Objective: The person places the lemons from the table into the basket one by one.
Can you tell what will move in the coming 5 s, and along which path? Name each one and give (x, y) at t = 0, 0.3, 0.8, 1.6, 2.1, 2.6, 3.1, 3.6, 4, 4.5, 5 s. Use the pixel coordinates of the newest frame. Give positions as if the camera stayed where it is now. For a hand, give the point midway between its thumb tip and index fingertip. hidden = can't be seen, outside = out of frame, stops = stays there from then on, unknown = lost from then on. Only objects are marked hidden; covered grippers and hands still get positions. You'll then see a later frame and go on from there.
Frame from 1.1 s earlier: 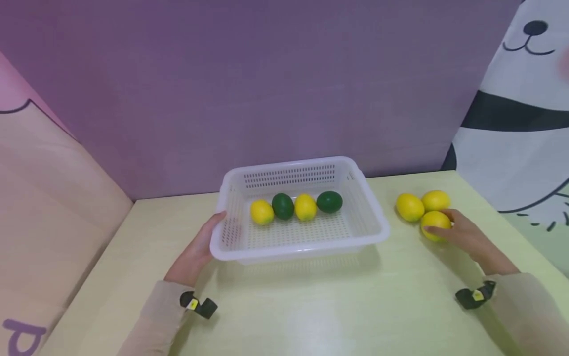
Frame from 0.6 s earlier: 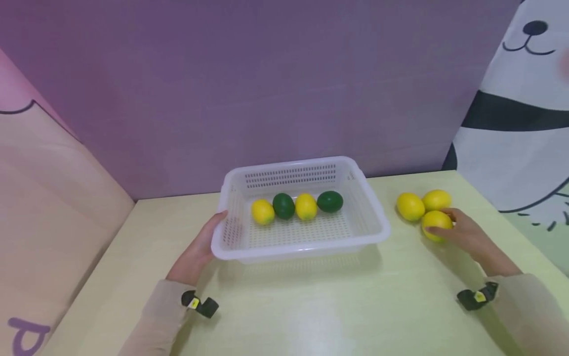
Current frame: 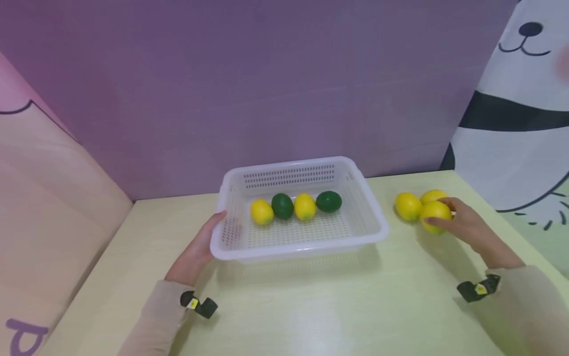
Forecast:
yellow lemon: (436, 217) (432, 207) (416, 197) (381, 189) (356, 198) (341, 209) (332, 219) (330, 226) (333, 230) stops
right hand: (434, 208) (428, 199) (411, 189) (377, 186) (351, 195) (335, 207) (326, 217) (325, 223) (327, 228) (329, 229) (329, 221)

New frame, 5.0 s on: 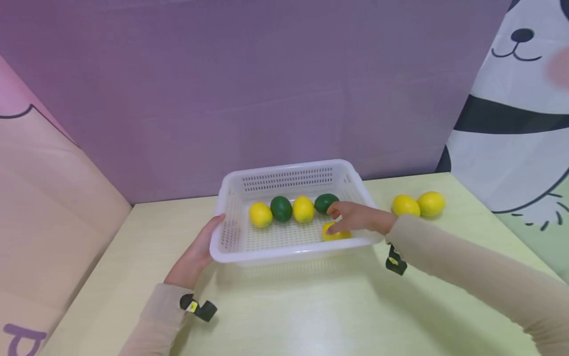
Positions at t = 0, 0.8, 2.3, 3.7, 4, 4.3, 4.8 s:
right hand: (328, 223) (355, 180) (430, 174) (426, 197) (432, 194) (434, 193) (425, 184)

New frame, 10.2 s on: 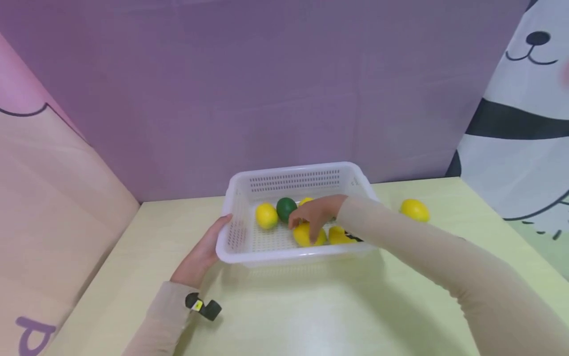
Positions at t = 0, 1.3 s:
right hand: (301, 236) (370, 185)

